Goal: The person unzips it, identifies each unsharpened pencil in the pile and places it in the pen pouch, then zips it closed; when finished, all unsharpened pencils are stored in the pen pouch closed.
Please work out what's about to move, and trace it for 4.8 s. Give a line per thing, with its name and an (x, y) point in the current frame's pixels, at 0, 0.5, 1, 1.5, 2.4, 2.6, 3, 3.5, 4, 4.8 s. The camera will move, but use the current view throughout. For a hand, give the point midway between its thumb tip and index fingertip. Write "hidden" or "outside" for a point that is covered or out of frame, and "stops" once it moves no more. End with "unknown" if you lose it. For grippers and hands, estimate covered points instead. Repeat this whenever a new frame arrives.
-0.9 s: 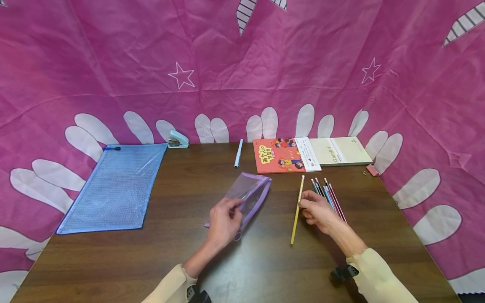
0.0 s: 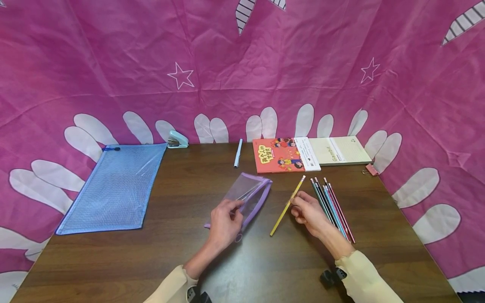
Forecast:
yellow pencil: (288, 205) (289, 208) (283, 209) (279, 202) (262, 203) (258, 206) (255, 208) (251, 207) hidden hidden
right hand: (290, 202) (287, 195) (282, 196) (282, 192) (265, 199) (261, 202) (257, 203) (256, 204) (260, 203) (295, 202)

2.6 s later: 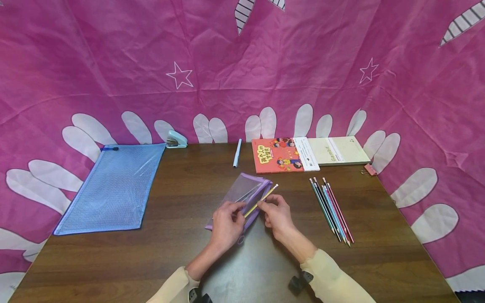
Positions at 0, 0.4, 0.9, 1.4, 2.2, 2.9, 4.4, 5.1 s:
right hand: (260, 202) (257, 203) (255, 204) (259, 203) (294, 202) (326, 193) (334, 199) (329, 204)

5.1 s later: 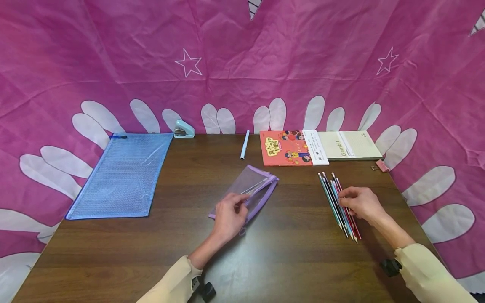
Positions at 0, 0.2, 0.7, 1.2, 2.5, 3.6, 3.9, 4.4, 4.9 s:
black and silver striped pencil: (335, 205) (335, 205) (335, 205) (335, 207) (332, 207) (329, 204) (318, 203) (301, 202) (287, 205)
right hand: (337, 200) (336, 201) (333, 202) (331, 202) (328, 201) (325, 197) (316, 196) (300, 196) (288, 198)

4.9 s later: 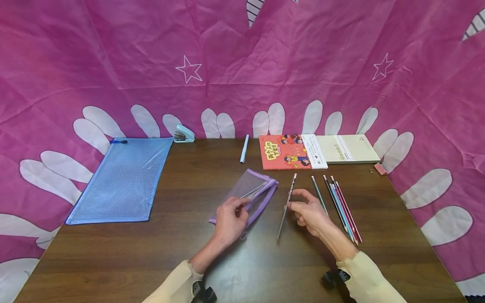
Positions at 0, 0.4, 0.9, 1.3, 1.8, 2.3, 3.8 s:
black and silver striped pencil: (286, 207) (281, 202) (273, 199) (265, 204) (257, 208) (255, 209) hidden
right hand: (287, 200) (282, 199) (275, 198) (267, 203) (260, 205) (257, 206) (296, 208)

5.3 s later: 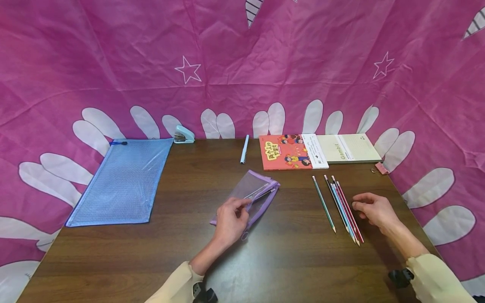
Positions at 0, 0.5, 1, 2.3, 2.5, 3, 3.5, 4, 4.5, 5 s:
red striped pencil: (350, 211) (350, 211) (350, 211) (355, 210) (354, 209) (348, 204) (334, 200) (322, 200) (307, 199) (289, 196)
right hand: (352, 203) (349, 204) (347, 205) (350, 202) (349, 199) (343, 192) (331, 192) (320, 192) (307, 194) (291, 194)

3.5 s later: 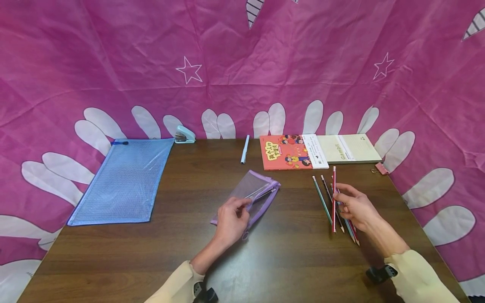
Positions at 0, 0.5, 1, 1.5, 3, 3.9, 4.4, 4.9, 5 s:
red striped pencil: (334, 199) (322, 199) (307, 198) (289, 195) (266, 202) (260, 205) stops
right hand: (331, 192) (320, 192) (307, 194) (291, 194) (268, 200) (265, 202) (276, 199) (281, 196) (280, 196)

